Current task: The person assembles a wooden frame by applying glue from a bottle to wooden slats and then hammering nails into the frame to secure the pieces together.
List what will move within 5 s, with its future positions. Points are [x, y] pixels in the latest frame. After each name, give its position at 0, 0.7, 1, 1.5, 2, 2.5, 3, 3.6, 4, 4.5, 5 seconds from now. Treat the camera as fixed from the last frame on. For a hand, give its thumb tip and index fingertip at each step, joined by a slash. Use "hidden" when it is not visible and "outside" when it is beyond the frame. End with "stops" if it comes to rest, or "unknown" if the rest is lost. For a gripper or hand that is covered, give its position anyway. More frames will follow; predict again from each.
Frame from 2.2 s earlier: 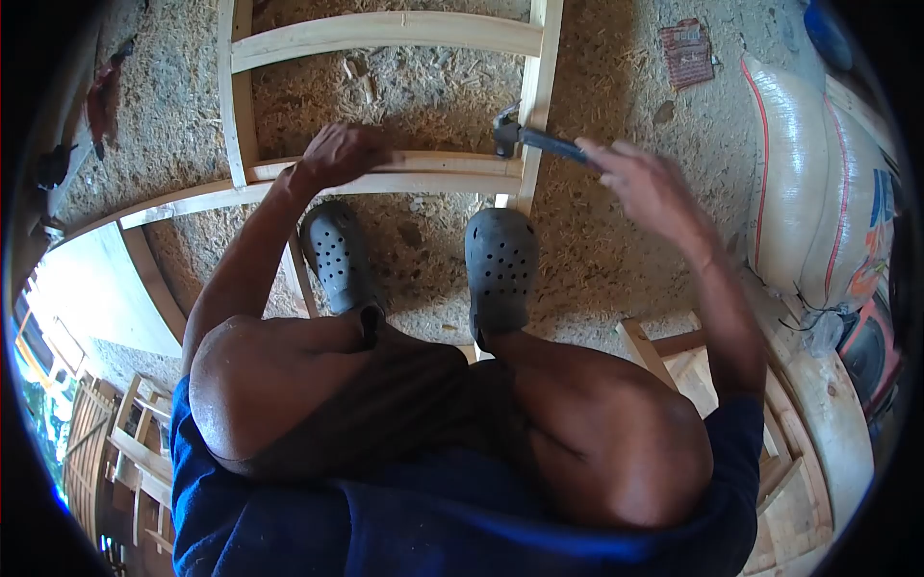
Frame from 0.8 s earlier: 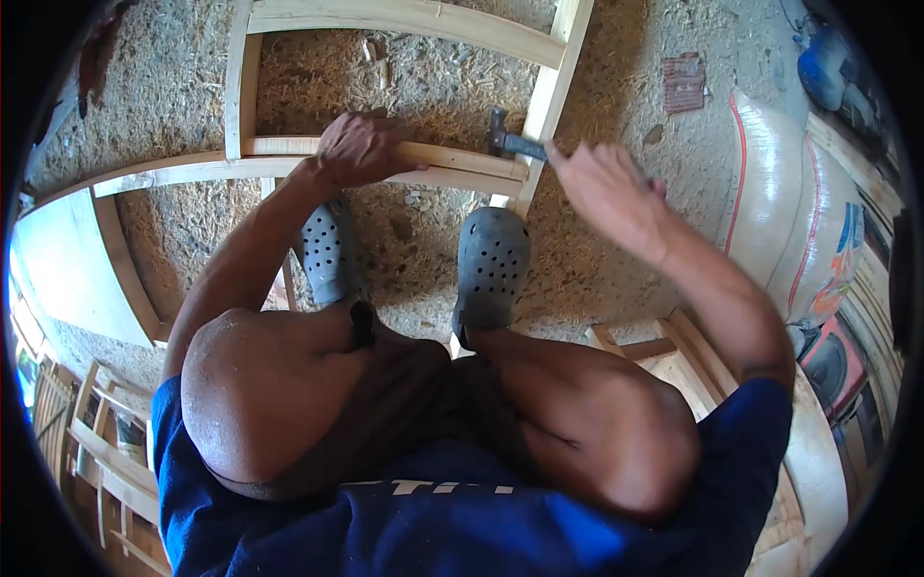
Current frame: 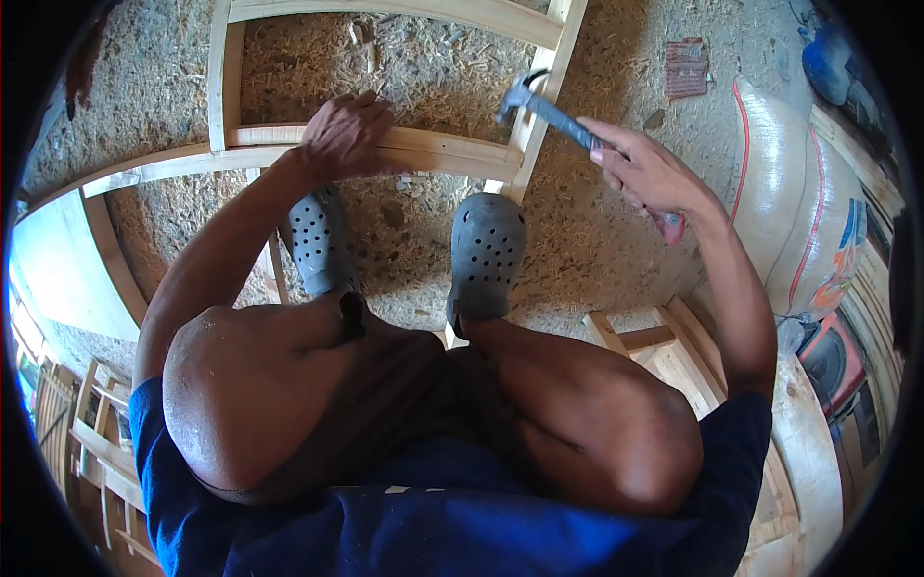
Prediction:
claw hammer with red and black handle: [575, 131] [568, 202] [565, 202] [324, 85] [252, 83] [211, 130] [237, 120] [211, 141] [207, 143] [232, 134] [226, 138]
short wooden slat: [378, 138] [382, 139] [377, 138] [357, 138] [355, 135] [264, 124] [300, 120] [274, 122] [263, 122] [295, 119] [287, 119]
right hand: [598, 162]/[579, 128] [584, 229]/[590, 210] [583, 236]/[586, 214] [371, 96]/[351, 74] [307, 96]/[275, 70] [259, 169]/[253, 150] [276, 148]/[272, 118] [260, 169]/[255, 160] [256, 191]/[256, 174] [272, 161]/[262, 133] [261, 170]/[263, 150]

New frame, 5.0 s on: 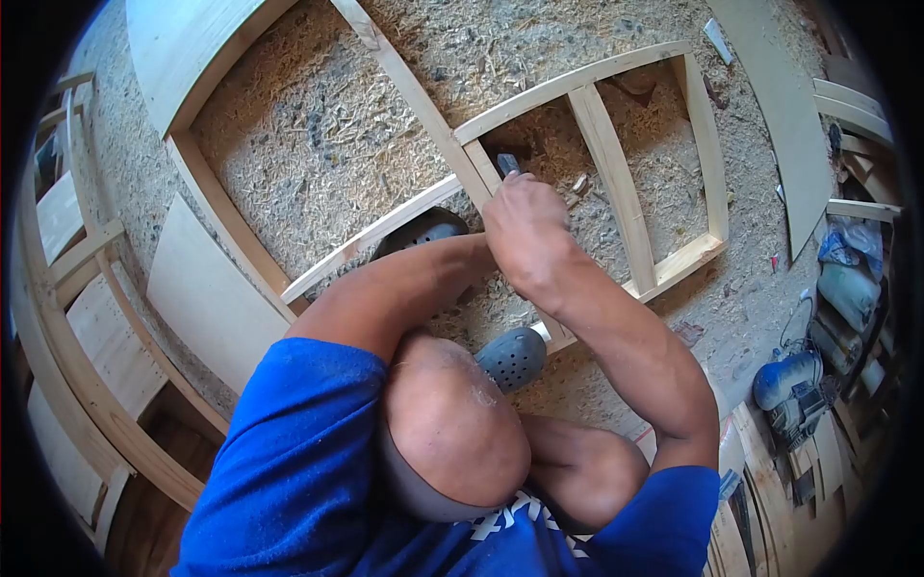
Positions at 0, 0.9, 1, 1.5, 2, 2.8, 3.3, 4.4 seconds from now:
claw hammer with red and black handle: [510, 167] [525, 203] [498, 193] [512, 188] [504, 187] [575, 193] [544, 201] [627, 360]
short wooden slat: [488, 169] [522, 236] [518, 234] [519, 235] [518, 234] [519, 231] [522, 233] [526, 245]
left hand: [518, 291]/[550, 256] [518, 294]/[534, 264] [515, 277]/[530, 261] [517, 284]/[528, 261] [519, 283]/[541, 260] [516, 278]/[540, 259] [531, 281]/[545, 268] [538, 271]/[533, 248]
right hand: [513, 221]/[516, 206] [567, 266]/[567, 224] [537, 249]/[537, 206] [539, 243]/[540, 203] [533, 244]/[534, 201] [577, 236]/[570, 210] [558, 243]/[547, 220] [618, 387]/[639, 367]

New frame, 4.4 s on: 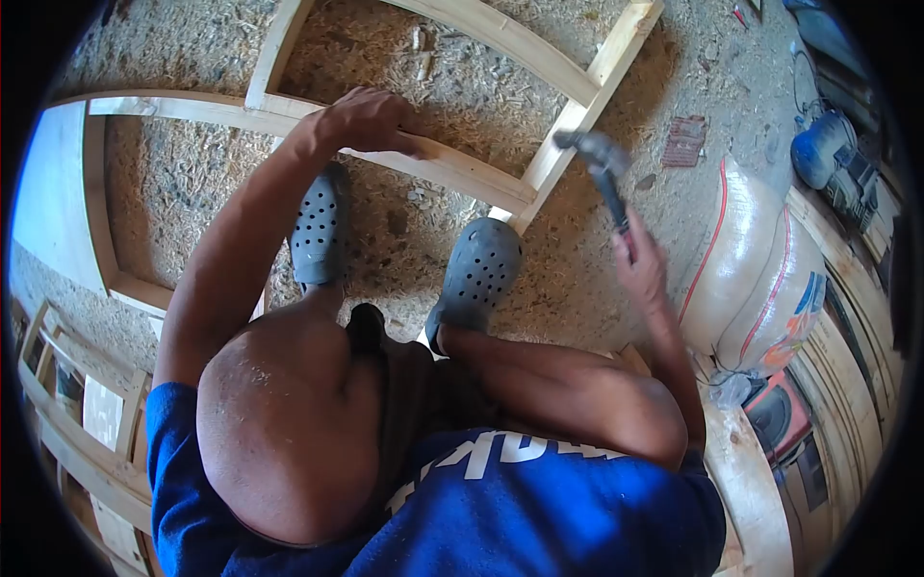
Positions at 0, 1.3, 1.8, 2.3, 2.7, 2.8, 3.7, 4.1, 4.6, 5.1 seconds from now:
claw hammer with red and black handle: [609, 195] [588, 188] [584, 175] [567, 171] [404, 62] [370, 85] [548, 142] [486, 122] [422, 78] [343, 71]
left hand: [424, 158]/[412, 136] [422, 166]/[408, 136] [423, 163]/[415, 131] [420, 176]/[409, 141] [416, 167]/[425, 145] [424, 155]/[439, 130] [344, 134]/[357, 96] [329, 130]/[336, 99] [387, 158]/[379, 120] [390, 155]/[388, 117]
right hand: [617, 234]/[629, 196] [612, 220]/[596, 186] [613, 201]/[593, 166] [592, 203]/[579, 160] [435, 99]/[423, 54] [403, 100]/[394, 64] [573, 181]/[560, 144] [510, 154]/[494, 120] [465, 105]/[449, 67] [381, 87]/[356, 52]

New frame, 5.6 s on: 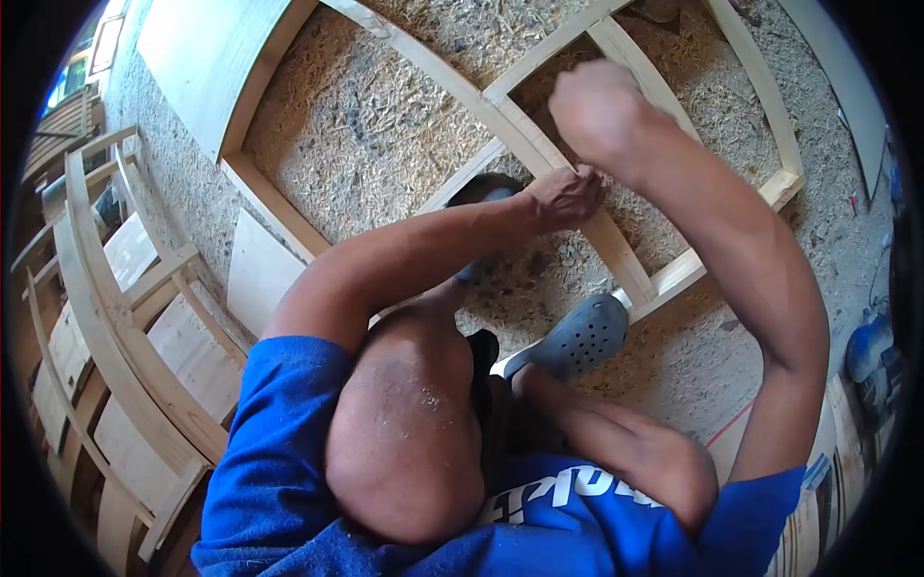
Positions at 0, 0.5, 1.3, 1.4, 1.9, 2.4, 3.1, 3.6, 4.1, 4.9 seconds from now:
claw hammer with red and black handle: hidden hidden [576, 94] [584, 107] [543, 133] [572, 135] [752, 251] [779, 306] [746, 286] [741, 310]
short wooden slat: [583, 190] [587, 190] [589, 188] [590, 186] [587, 190] [589, 189] [591, 208] stops
left hand: [585, 200]/[596, 186] [581, 201]/[586, 187] [584, 208]/[589, 190] [586, 207]/[591, 190] [571, 215]/[572, 205] [576, 213]/[574, 201] [764, 315]/[737, 260] [782, 346]/[748, 323] [745, 293]/[713, 303] [670, 271]/[659, 266]
right hand: [603, 134]/[607, 131] [525, 123]/[536, 126] [618, 112]/[600, 79] [631, 164]/[624, 127] [588, 187]/[568, 142] [599, 180]/[592, 134] [701, 270]/[705, 270] [745, 311]/[747, 307] [722, 304]/[726, 301] [734, 332]/[746, 313]

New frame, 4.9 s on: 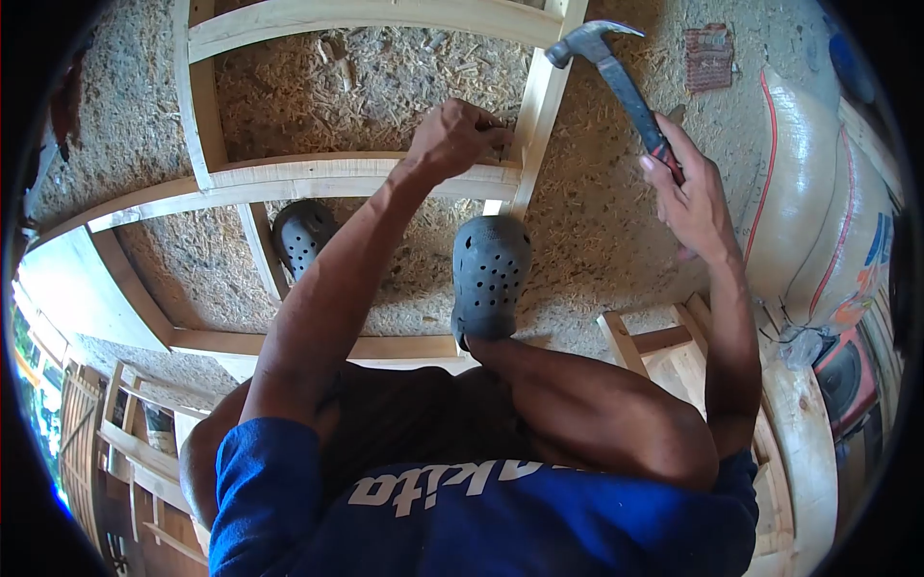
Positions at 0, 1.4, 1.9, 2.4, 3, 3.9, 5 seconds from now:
claw hammer with red and black handle: [640, 115] [637, 107] [653, 119] [693, 106] [831, 94] [787, 94] [690, 79]
left hand: [510, 135]/[499, 137] [508, 146]/[501, 140] [431, 205]/[438, 153] [429, 195]/[437, 152] [430, 193]/[438, 153] [425, 199]/[439, 150] [428, 202]/[438, 153]
right hand: [648, 155]/[653, 113] [651, 149]/[648, 101] [661, 149]/[658, 107] [693, 127]/[682, 115] [826, 87]/[811, 75] [769, 96]/[758, 91] [685, 91]/[673, 69]

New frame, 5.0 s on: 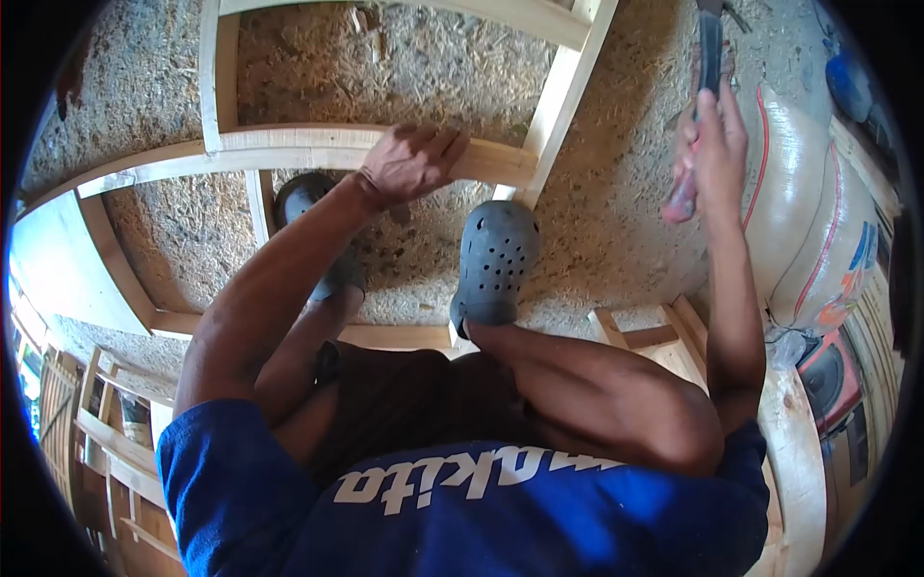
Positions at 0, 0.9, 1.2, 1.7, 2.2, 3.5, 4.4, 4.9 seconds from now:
claw hammer with red and black handle: [707, 84] [639, 100] [590, 104] [588, 94] [591, 64] outside [701, 15] outside
small nail: hidden hidden [548, 146] [409, 119] [414, 113] [410, 124] hidden hidden
left hand: [444, 181]/[461, 132] [632, 178]/[606, 159] [538, 160]/[535, 143] [411, 105]/[408, 99] [419, 107]/[411, 104] [411, 125]/[395, 114] [342, 178]/[340, 129] [341, 170]/[337, 124]
right hand: [704, 93]/[692, 74] [601, 152]/[602, 157] [559, 140]/[575, 142] [572, 132]/[596, 133] [582, 91]/[581, 58] outside [694, 10]/[683, 9] outside

